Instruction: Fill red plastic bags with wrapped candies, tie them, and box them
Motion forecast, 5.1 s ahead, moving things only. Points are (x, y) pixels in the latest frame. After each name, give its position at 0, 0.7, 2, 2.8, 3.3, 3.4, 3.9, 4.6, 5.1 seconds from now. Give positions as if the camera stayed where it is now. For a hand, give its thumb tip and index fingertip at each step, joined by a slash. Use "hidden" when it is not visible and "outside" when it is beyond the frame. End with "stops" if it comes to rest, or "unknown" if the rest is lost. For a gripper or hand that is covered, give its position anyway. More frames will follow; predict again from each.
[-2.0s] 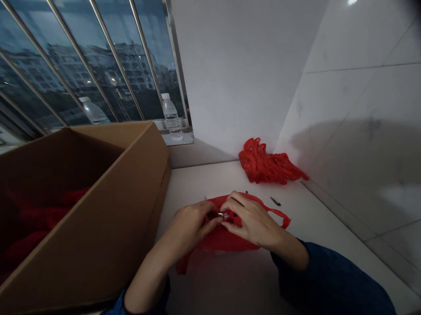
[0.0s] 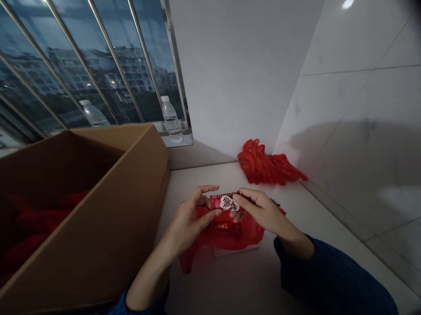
red plastic bag: (227, 233) (227, 233) (234, 213) (236, 215) (223, 220) (222, 221) (225, 220) (225, 211) (225, 214)
red and white candy packet: (224, 203) (229, 213) hidden hidden hidden hidden hidden hidden hidden
left hand: (220, 209)/(217, 189) (215, 210)/(218, 194) (175, 187)/(172, 169) (236, 200)/(225, 174) (220, 188)/(221, 176) (221, 188)/(226, 180) (218, 187)/(218, 182) (199, 178)/(198, 175) (221, 209)/(216, 191)
right hand: (232, 197)/(234, 208) (234, 210)/(238, 221) (273, 159)/(269, 160) (232, 172)/(224, 177) (226, 194)/(224, 189) (227, 192)/(225, 191) (227, 197)/(233, 198) (250, 211)/(259, 214) (226, 206)/(221, 189)

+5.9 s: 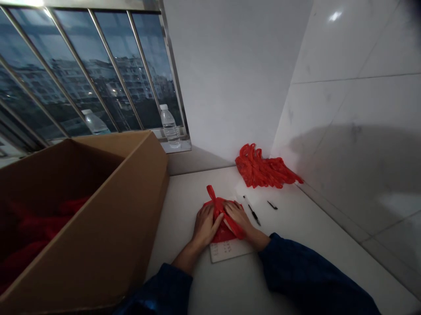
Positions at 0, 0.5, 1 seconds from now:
left hand: (222, 214)/(221, 205) (223, 220)/(223, 207) (225, 227)/(223, 210)

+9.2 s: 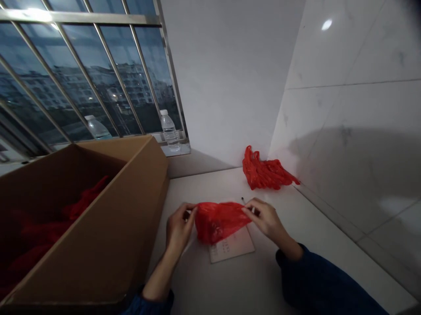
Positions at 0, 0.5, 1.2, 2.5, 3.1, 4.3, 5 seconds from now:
red plastic bag: (219, 220) (222, 219) (221, 237) (225, 233) (219, 235) (224, 227) (224, 227)
red and white candy packet: hidden hidden hidden hidden (215, 232) (217, 217) (222, 225)
left hand: (197, 209)/(197, 211) (213, 220)/(207, 205) (198, 240)/(200, 258) (212, 245)/(207, 226) (208, 229)/(213, 221) (213, 219)/(213, 218) (211, 220)/(211, 232)
right hand: (243, 210)/(244, 214) (241, 216)/(240, 198) (236, 235)/(228, 235) (247, 220)/(242, 220) (225, 227)/(220, 226) (225, 220)/(222, 207) (227, 215)/(233, 227)

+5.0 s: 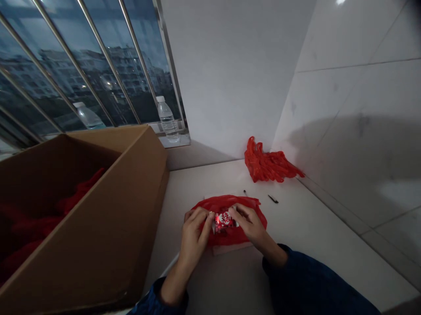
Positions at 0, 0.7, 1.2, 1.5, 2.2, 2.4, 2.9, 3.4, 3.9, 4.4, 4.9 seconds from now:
left hand: (213, 215)/(213, 227) (215, 216)/(214, 220) (215, 215)/(214, 220) (216, 215)/(215, 222) (217, 214)/(214, 220) (217, 214)/(215, 219) (221, 222)/(226, 221) (211, 212)/(217, 214) (219, 217)/(219, 214) (220, 217)/(220, 215) (219, 217)/(217, 209)
right hand: (230, 210)/(235, 221) (233, 208)/(242, 221) (234, 208)/(239, 220) (233, 207)/(241, 220) (227, 216)/(229, 219) (227, 216)/(228, 217) (233, 216)/(225, 207) (232, 212)/(230, 212) (225, 225)/(224, 216) (229, 212)/(232, 236) (236, 207)/(232, 230)

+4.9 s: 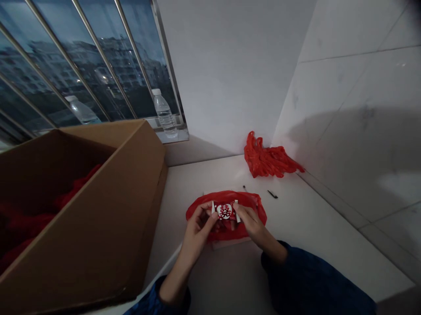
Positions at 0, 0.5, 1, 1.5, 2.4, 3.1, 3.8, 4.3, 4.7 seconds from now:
red and white candy packet: (225, 212) (225, 212) (225, 216) (225, 218) (245, 194) (235, 209) hidden hidden hidden
left hand: (218, 213)/(216, 205) (216, 213)/(215, 204) (215, 213)/(215, 214) (217, 213)/(216, 217) (197, 208)/(201, 205) (222, 225)/(227, 211) (228, 223)/(225, 207) (227, 223)/(224, 208) (219, 214)/(220, 212)
right hand: (235, 203)/(230, 225) (236, 203)/(230, 218) (226, 218)/(224, 208) (226, 214)/(227, 215) (251, 196)/(250, 191) (246, 209)/(235, 202) (244, 207)/(240, 201) (238, 208)/(236, 205) (227, 219)/(224, 207)

